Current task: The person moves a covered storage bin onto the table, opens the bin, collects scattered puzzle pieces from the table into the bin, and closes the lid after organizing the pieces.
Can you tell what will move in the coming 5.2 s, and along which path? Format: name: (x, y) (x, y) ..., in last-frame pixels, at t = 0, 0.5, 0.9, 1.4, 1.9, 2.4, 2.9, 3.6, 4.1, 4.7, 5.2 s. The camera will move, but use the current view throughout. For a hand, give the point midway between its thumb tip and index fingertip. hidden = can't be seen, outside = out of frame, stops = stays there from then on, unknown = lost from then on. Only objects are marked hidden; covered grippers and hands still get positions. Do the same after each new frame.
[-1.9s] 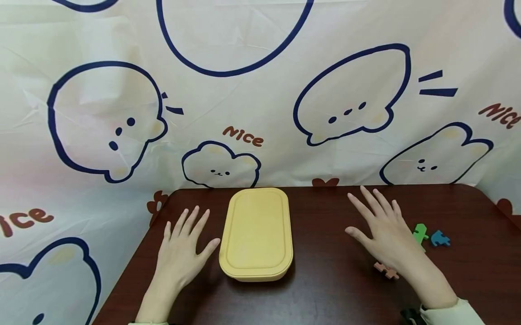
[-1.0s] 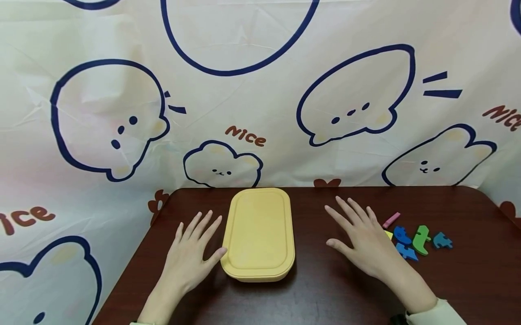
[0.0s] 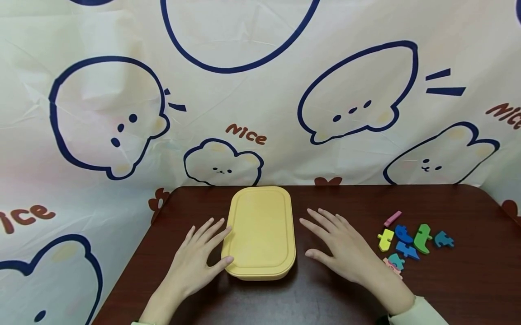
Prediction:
left hand: (229, 243) (233, 248) (235, 255) (237, 264) (235, 266) (235, 267) (235, 267) (235, 266) (235, 260) (234, 242) (231, 231)
right hand: (296, 236) (289, 244) (282, 248) (273, 258) (271, 264) (271, 269) (272, 269) (272, 268) (270, 264) (271, 245) (271, 231)

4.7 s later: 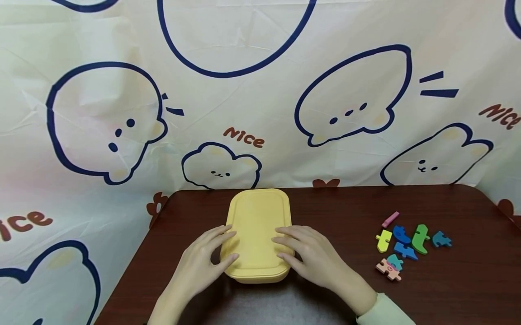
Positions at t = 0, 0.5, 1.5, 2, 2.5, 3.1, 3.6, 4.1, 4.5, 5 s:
left hand: (233, 245) (230, 234) (225, 221) (225, 219) (225, 220) (228, 226) (228, 226) (226, 222) (225, 220) (221, 217)
right hand: (270, 247) (270, 234) (272, 218) (275, 213) (279, 213) (280, 220) (280, 220) (280, 217) stops

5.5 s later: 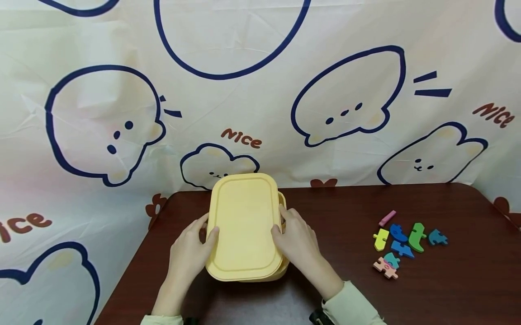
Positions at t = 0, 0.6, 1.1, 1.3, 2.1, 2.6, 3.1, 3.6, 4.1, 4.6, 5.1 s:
yellow plastic bin lid: (244, 227) (227, 231) (215, 233) (209, 235) (193, 239) (183, 240) (178, 240) (175, 242) (170, 246) (164, 252) (164, 261)
left hand: (209, 221) (192, 223) (179, 225) (173, 226) (157, 231) (147, 232) (143, 233) (139, 234) (133, 235) (127, 241) (129, 248)
right hand: (272, 214) (256, 222) (243, 226) (238, 231) (224, 239) (214, 239) (207, 242) (202, 247) (195, 253) (190, 259) (189, 268)

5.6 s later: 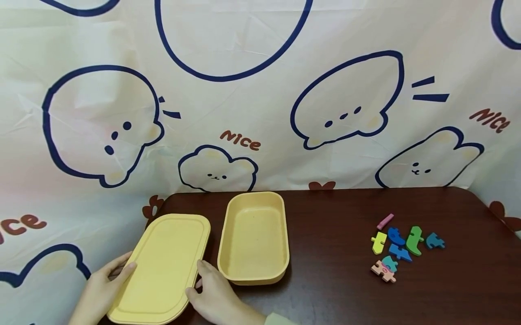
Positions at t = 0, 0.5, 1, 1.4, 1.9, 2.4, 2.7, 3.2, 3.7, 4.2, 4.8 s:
yellow plastic bin lid: (162, 268) (166, 268) (169, 271) (172, 268) stops
left hand: (128, 255) (133, 256) (140, 263) (141, 262) (142, 261) (137, 256) (138, 253) (138, 247) (144, 245) (164, 241) (194, 234)
right hand: (186, 275) (188, 273) (188, 275) (187, 273) (187, 270) (186, 270) (180, 270) (173, 269) (177, 268) (195, 255) (219, 243)

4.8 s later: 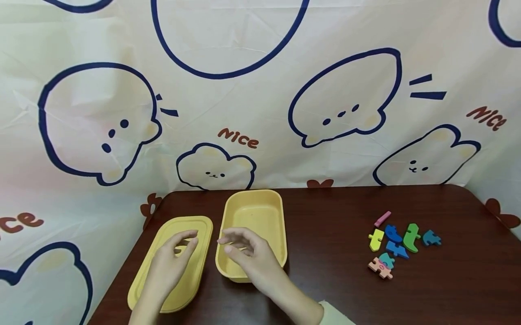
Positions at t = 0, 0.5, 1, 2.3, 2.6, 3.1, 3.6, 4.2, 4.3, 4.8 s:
left hand: (192, 233) (211, 232) (216, 231) (219, 234) stops
right hand: (216, 240) (237, 235) (266, 235) (318, 246) (328, 245) (343, 248) (355, 253) (371, 261) (371, 262) (370, 266)

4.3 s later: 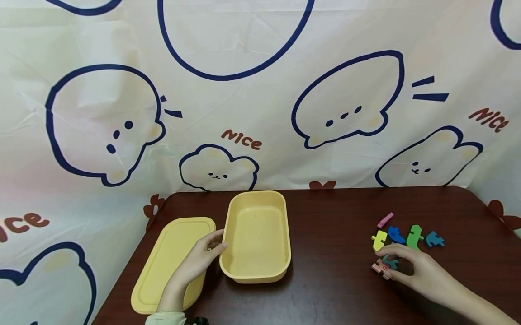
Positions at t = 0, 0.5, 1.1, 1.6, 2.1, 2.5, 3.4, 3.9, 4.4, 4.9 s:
pink pig puzzle piece: (382, 269) (383, 269) (383, 269) (381, 265) (371, 258) (360, 255) (327, 248) (310, 239) (292, 219) (279, 215)
right hand: (375, 263) (374, 267) (374, 269) (370, 266) (362, 259) (351, 256) (320, 249) (303, 240) (283, 223) (270, 220)

